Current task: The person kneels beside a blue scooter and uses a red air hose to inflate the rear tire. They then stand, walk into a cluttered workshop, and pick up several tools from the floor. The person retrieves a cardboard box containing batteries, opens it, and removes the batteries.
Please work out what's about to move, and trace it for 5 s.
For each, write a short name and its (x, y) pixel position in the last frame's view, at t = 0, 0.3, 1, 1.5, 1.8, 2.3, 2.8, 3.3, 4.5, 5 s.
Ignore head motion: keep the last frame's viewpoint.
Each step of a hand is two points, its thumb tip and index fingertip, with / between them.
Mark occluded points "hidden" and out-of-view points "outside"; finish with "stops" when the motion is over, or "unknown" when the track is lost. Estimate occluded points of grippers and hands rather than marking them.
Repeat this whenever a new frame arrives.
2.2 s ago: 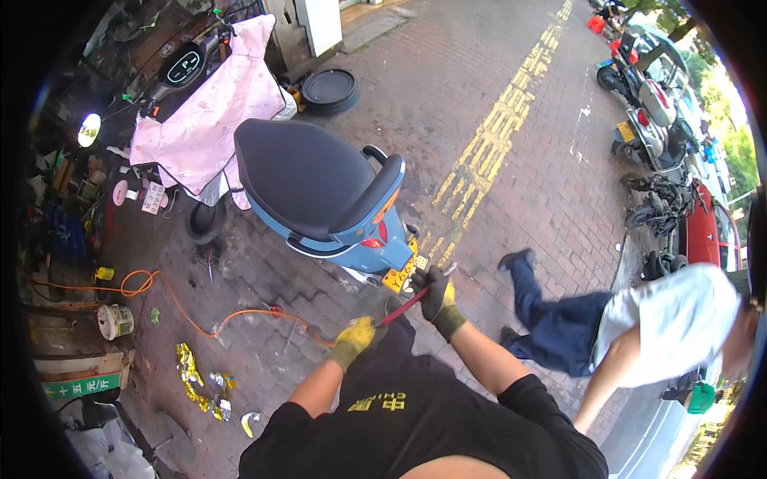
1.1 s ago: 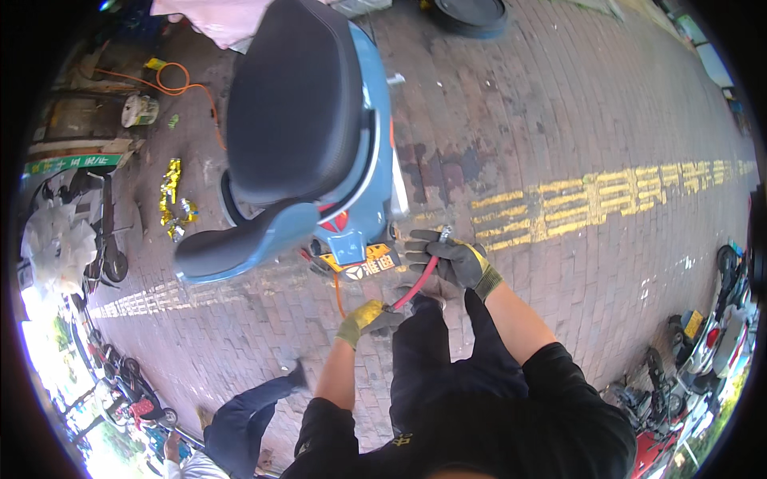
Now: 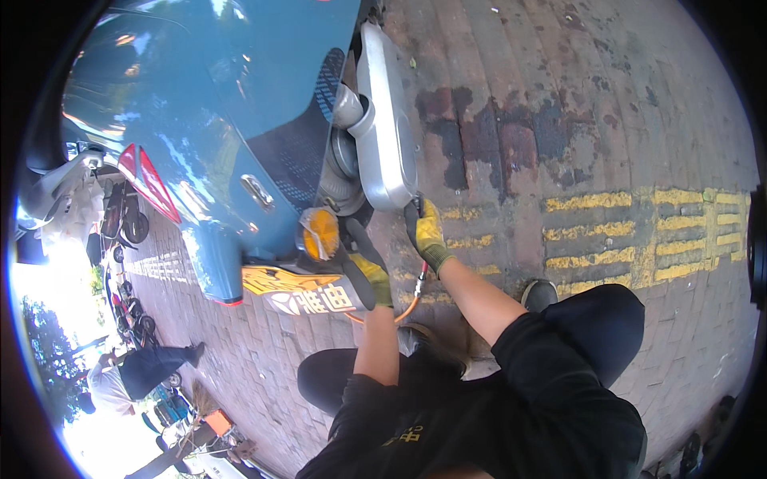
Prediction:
orange air hose with red nozzle end: (423, 269) (409, 269) (401, 257) (400, 250) (405, 256) (403, 257) (401, 256) (408, 285) (406, 280) (416, 269)
left hand: (364, 227)/(350, 217) (364, 226)/(349, 217) (356, 234)/(338, 226) (357, 232)/(329, 225) (362, 229)/(332, 219) (350, 230)/(320, 224) (349, 234)/(322, 229) (343, 240)/(340, 225) (364, 235)/(357, 220) (358, 236)/(343, 222)
right hand: (406, 201)/(410, 199) (369, 212)/(370, 221) (364, 228)/(363, 221) (360, 215)/(353, 197) (365, 221)/(365, 201) (355, 205)/(358, 215) (357, 209)/(360, 211) (361, 220)/(373, 206) (362, 220)/(365, 212) (391, 201)/(393, 195)

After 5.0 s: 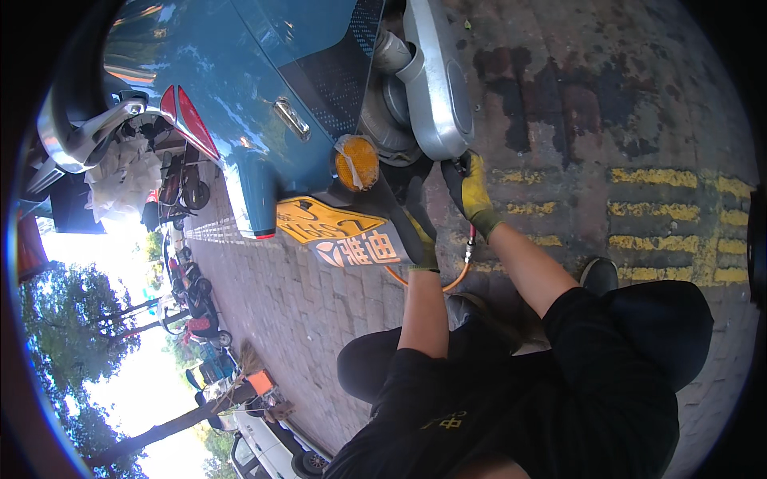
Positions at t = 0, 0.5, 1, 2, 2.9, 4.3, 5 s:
orange air hose with red nozzle end: (472, 232) (486, 212) (492, 206) (477, 227) (464, 228) (467, 223) (467, 221)
left hand: (414, 194)/(399, 179) (482, 231)/(477, 226) (484, 226)/(486, 222) (478, 239)/(478, 241) (393, 209)/(389, 192) (389, 207)/(388, 183) (388, 203)/(385, 185)
right hand: (449, 158)/(451, 153) (511, 150)/(499, 143) (511, 133)/(485, 133) (445, 156)/(444, 158) (404, 163)/(418, 170) (401, 153)/(414, 175) (402, 151)/(415, 179)

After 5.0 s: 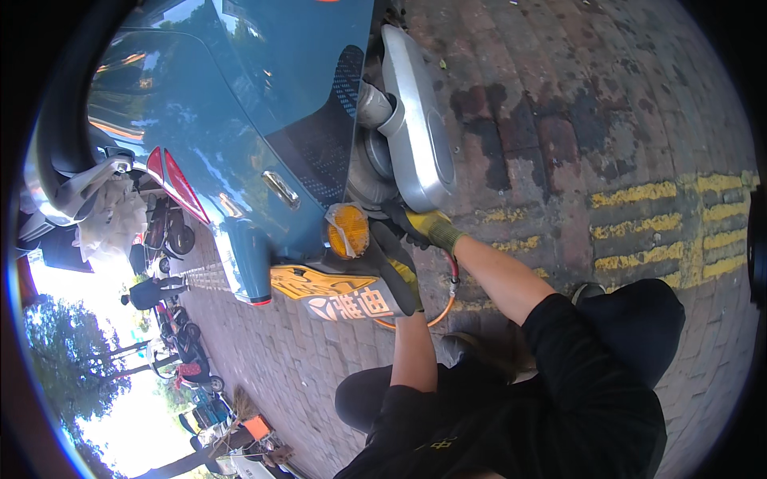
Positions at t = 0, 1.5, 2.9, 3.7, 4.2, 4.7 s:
left hand: (375, 253)/(372, 236) (373, 254)/(368, 256) (372, 261)/(371, 269) (376, 254)/(373, 253) (373, 261)/(368, 250) (377, 257)/(376, 236)
right hand: (386, 201)/(400, 227) (390, 201)/(402, 226) (400, 211)/(402, 212) stops

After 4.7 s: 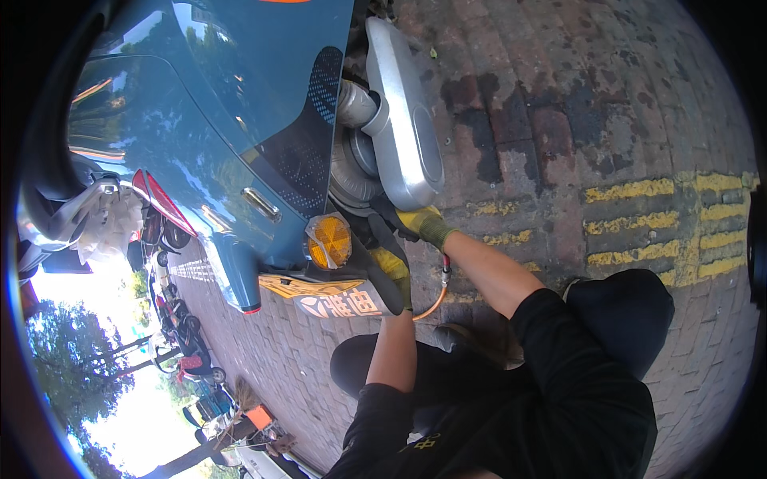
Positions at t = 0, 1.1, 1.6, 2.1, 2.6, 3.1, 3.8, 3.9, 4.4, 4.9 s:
left hand: (368, 253)/(365, 232) (368, 253)/(361, 254) (367, 255)/(360, 254) (363, 261)/(358, 241) (361, 259)/(360, 268) (368, 251)/(362, 256) stops

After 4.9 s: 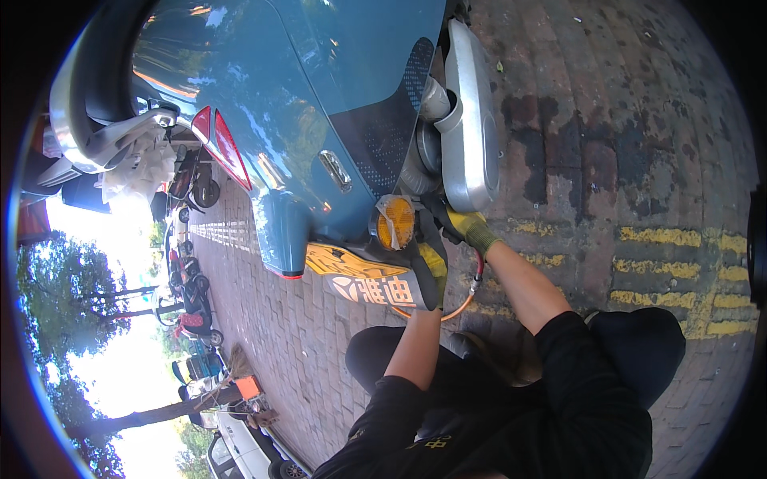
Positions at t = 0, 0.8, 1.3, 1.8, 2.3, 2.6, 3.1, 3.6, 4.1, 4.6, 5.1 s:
orange air hose with red nozzle end: (481, 263) (480, 265) (481, 264) (481, 264) (480, 264) (489, 265) (508, 240) (510, 248) (482, 241) (466, 239) (478, 223)
left hand: (408, 246)/(401, 247) (409, 244)/(402, 244) (409, 246)/(403, 245) (411, 246)/(405, 245) (408, 249)/(403, 257) (413, 248)/(406, 246) (510, 261)/(511, 259) (508, 254)/(515, 265) (484, 246)/(494, 255) (473, 248)/(473, 252) (483, 235)/(480, 236)
right hand: (428, 198)/(436, 208) (427, 195)/(437, 217) (430, 197)/(437, 214) (431, 199)/(439, 210) (431, 199)/(438, 217) (470, 194)/(463, 208) (504, 198)/(492, 206) (546, 180)/(546, 193) (506, 193)/(487, 200) (496, 199)/(476, 199) (496, 186)/(473, 187)

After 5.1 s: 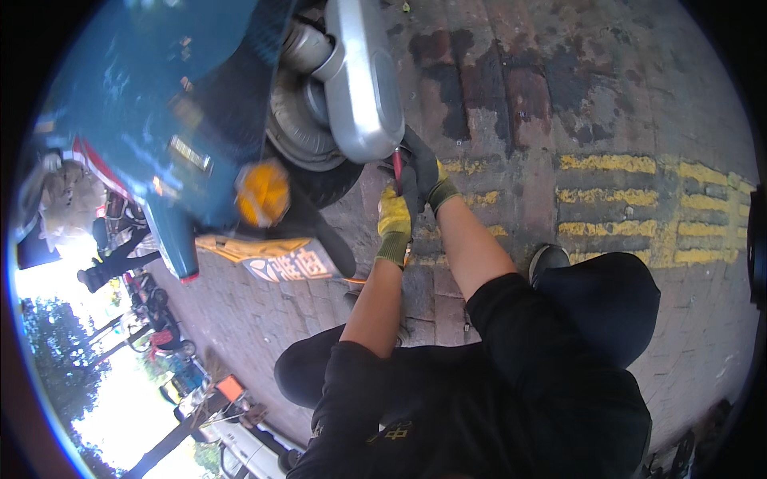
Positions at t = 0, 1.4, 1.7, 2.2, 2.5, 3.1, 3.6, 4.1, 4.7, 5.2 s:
orange air hose with red nozzle end: (398, 171) (427, 249) (421, 260) (380, 250) (406, 234) (409, 235) (410, 173) stops
left hand: (407, 183)/(405, 185) (434, 210)/(440, 199) (432, 215)/(437, 205) (385, 216)/(395, 218) (406, 205)/(418, 210) (380, 181)/(401, 179) (371, 177)/(394, 184) (367, 170)/(386, 187) (363, 184)/(388, 190) (351, 199)/(357, 190)
right hand: (411, 128)/(387, 134) (431, 192)/(454, 181) (381, 185)/(393, 165) (368, 159)/(375, 142) (377, 169)/(372, 149) (414, 191)/(412, 167) (394, 200)/(402, 187) (387, 169)/(374, 181) (373, 185)/(387, 186) (424, 135)/(432, 139)

